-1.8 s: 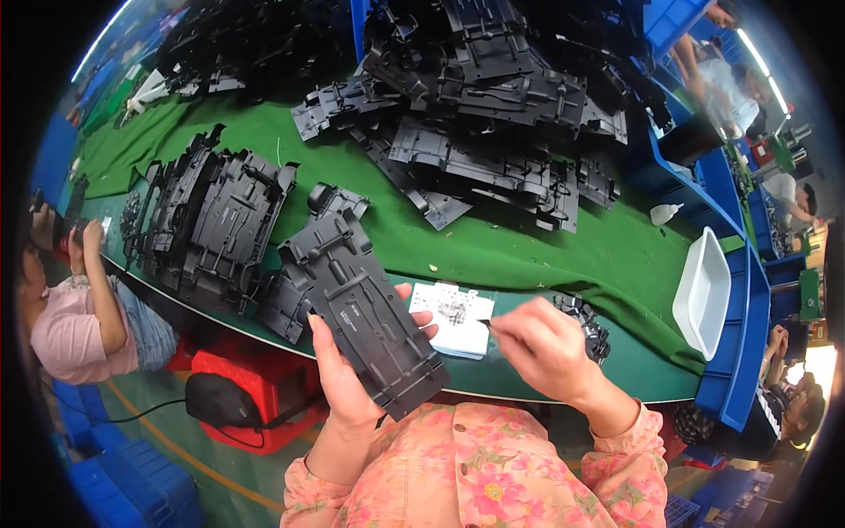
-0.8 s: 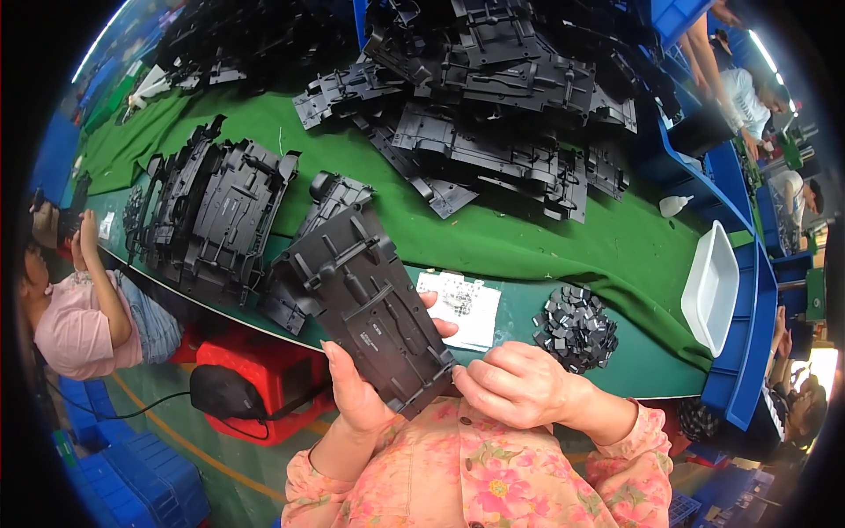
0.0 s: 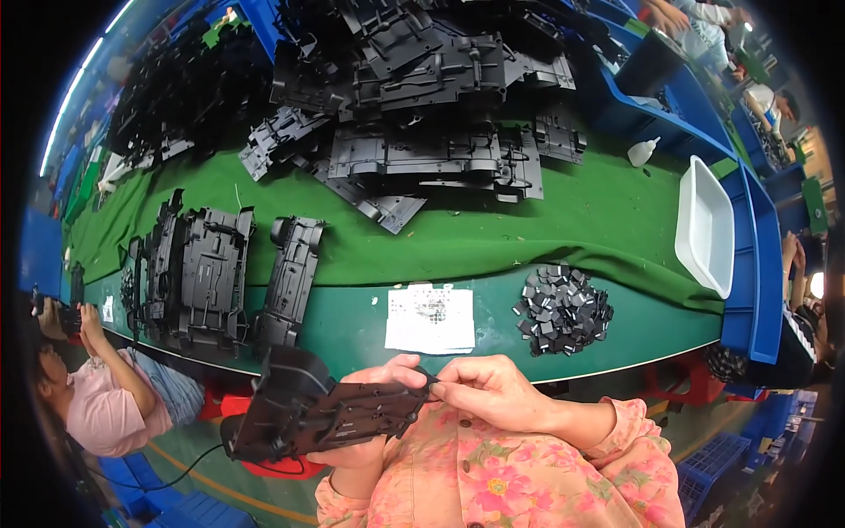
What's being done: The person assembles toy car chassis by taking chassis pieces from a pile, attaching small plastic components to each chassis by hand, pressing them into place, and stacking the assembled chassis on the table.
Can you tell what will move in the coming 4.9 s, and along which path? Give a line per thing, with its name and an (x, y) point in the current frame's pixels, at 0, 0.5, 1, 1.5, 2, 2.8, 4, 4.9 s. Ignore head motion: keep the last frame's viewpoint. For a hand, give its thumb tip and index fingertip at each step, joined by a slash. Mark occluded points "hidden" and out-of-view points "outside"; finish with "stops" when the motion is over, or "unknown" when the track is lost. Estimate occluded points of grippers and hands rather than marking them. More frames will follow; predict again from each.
black toy car chassis: (330, 412) (309, 356) (325, 351) (324, 350) (316, 360) hidden (344, 317) (335, 318)
small black plastic clip: hidden hidden (548, 271) (509, 305) (432, 307) (430, 311) (407, 405) (402, 401)
left hand: (297, 461)/(383, 373) (260, 397)/(304, 321) (278, 383)/(312, 319) (277, 379)/(324, 314) (276, 387)/(324, 322) unknown
right hand: (439, 390)/(437, 402) (558, 298)/(557, 293) (560, 279)/(558, 269) (520, 301)/(511, 299) (448, 308)/(442, 299) (442, 313)/(440, 304) (449, 404)/(419, 398) (445, 400)/(424, 390)

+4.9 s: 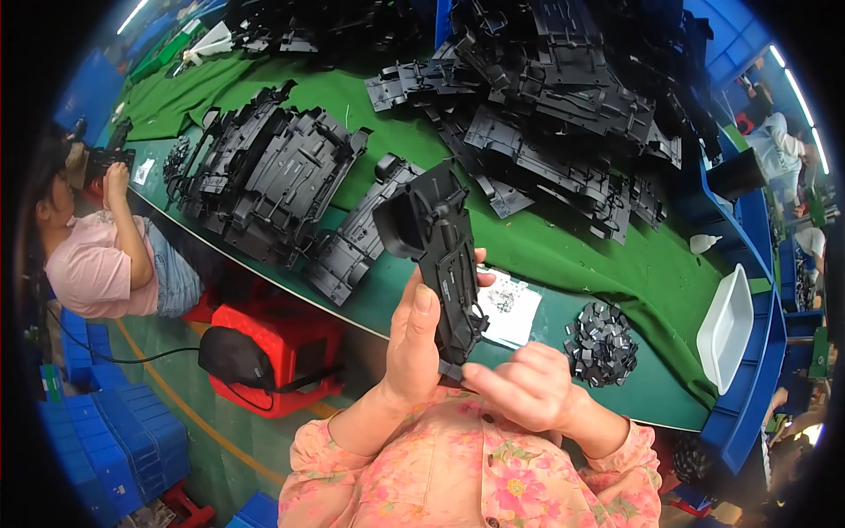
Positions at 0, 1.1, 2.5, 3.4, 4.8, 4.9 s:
black toy car chassis: (442, 264) (254, 132) hidden hidden hidden hidden
black toy car chassis: (539, 161) (539, 161) (517, 236) (423, 318) (420, 306) (420, 306)
small black plastic clip: hidden hidden hidden hidden (554, 313) (533, 313)
left hand: (420, 287)/(461, 248) (257, 151)/(236, 124) (420, 258)/(445, 246) (401, 321)/(462, 313) (370, 292)/(451, 286) (364, 290)/(445, 281)
right hand: (491, 384)/(482, 367) (482, 370)/(477, 364) (612, 272)/(603, 271) (629, 317)/(627, 310) (567, 319)/(566, 309) (547, 320)/(544, 310)

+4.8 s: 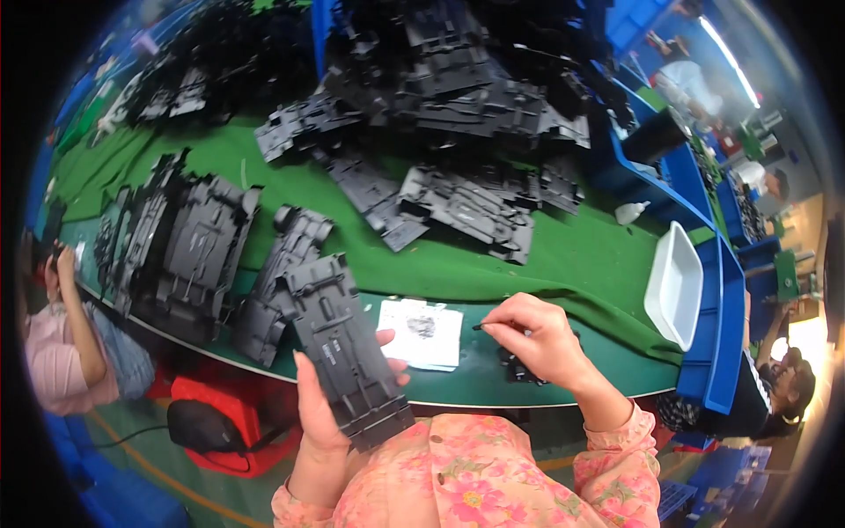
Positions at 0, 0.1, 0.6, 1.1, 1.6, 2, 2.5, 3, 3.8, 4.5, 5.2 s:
black toy car chassis: (343, 351) (343, 352) (336, 355) (337, 347) (336, 339) (327, 340) (326, 345) (312, 364) (301, 355) (318, 348) (312, 349)
small black plastic clip: (477, 327) (454, 333) (433, 328) (433, 326) (441, 329) (420, 392) (412, 396) hidden hidden hidden hidden
small black plastic clip: hidden hidden hidden hidden hidden hidden hidden hidden hidden (516, 322) (426, 327)
left hand: (289, 352)/(366, 327) (283, 351)/(359, 323) (281, 353)/(356, 327) (278, 345)/(357, 318) (275, 339)/(355, 307) (263, 355)/(347, 309) (269, 376)/(366, 323) (259, 424)/(344, 333) (256, 386)/(320, 324) (277, 380)/(328, 319) (268, 378)/(334, 323)
right hand: (492, 330)/(489, 320) (471, 336)/(465, 328) (456, 340)/(441, 332) (443, 323)/(445, 327) (456, 333)/(455, 325) (455, 403)/(436, 389) (449, 409)/(429, 396) (439, 399)/(436, 388) (527, 334)/(527, 326) (525, 327)/(526, 320) (441, 333)/(438, 326)

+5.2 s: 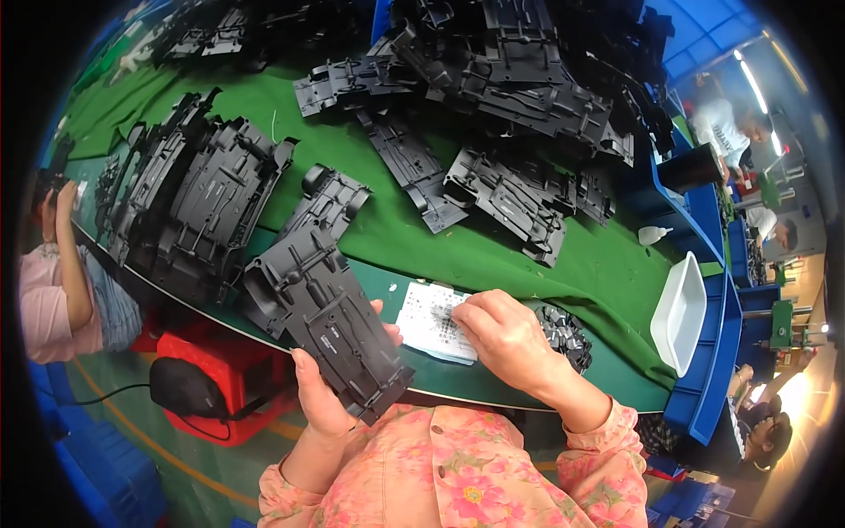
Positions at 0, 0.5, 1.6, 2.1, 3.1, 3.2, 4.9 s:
black toy car chassis: (330, 323) (330, 325) (372, 298) (382, 300) (371, 305) (372, 305) hidden
small black plastic clip: (452, 315) (452, 312) (450, 366) (404, 405) (398, 401) (396, 399) hidden
left hand: (282, 352)/(358, 298) (281, 352)/(358, 299) (325, 291)/(393, 270) (351, 303)/(402, 276) (365, 391)/(384, 287) (367, 392)/(385, 286) unknown
right hand: (466, 324)/(464, 316) (461, 321)/(466, 315) (462, 375)/(466, 369) (429, 413)/(419, 403) (413, 405)/(409, 415) (412, 404)/(408, 414) (543, 250)/(560, 216)

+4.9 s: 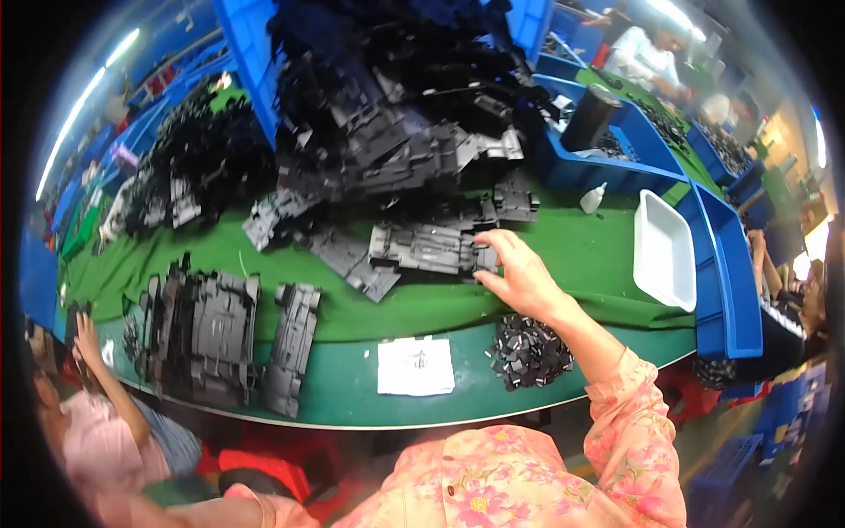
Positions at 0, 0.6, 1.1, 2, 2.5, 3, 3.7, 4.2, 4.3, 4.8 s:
black toy car chassis: (433, 249) (420, 262) (438, 272) (448, 360) (400, 419) (371, 410) (367, 406) stops
small black plastic clip: hidden hidden hidden hidden hidden hidden (508, 335) (539, 329) (544, 327) (497, 343)
left hand: (93, 443)/(74, 415) (151, 514)/(126, 476) (157, 489)/(130, 434) (169, 435)/(153, 385) (355, 418)/(424, 418) (316, 410)/(383, 391) (314, 405)/(382, 383) stops
right hand: (482, 274)/(479, 239) (480, 287)/(473, 250) (495, 298)/(492, 269) (493, 346)/(465, 308) (481, 374)/(458, 357) (541, 324)/(540, 316) (518, 337)/(507, 328) (548, 333)/(546, 326) (551, 334)/(547, 325) (506, 348)/(501, 346)

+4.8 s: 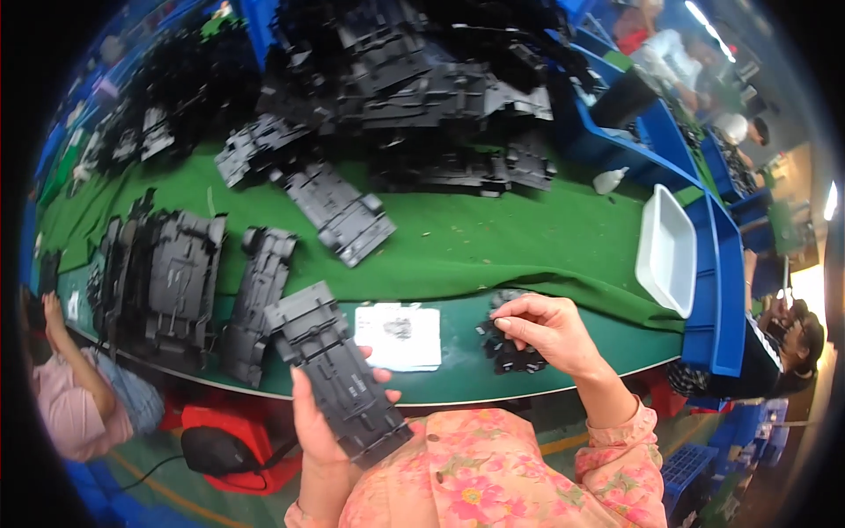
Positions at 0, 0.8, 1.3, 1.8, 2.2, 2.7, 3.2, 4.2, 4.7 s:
black toy car chassis: (338, 374) (330, 381) (332, 384) (329, 379) (320, 371) (325, 367) (336, 375) (321, 381) (281, 386)
small black plastic clip: (492, 318) (408, 329) (407, 324) (413, 330) (422, 335) (422, 362) (414, 358) (394, 306) (413, 372)
left hand: (284, 367)/(359, 345) (279, 373)/(354, 351) (279, 376)/(355, 354) (273, 374)/(347, 347) (258, 370)/(328, 333) (263, 372)/(342, 337) (280, 372)/(355, 344) (379, 391)/(326, 341) (215, 420)/(249, 331)
right hand: (502, 326)/(496, 322) (436, 342)/(418, 333) (420, 329)/(424, 323) (422, 330)/(425, 328) (434, 338)/(434, 331) (442, 367)/(433, 360) (438, 361)/(429, 356) (409, 307)/(401, 306) (434, 375)/(425, 363)

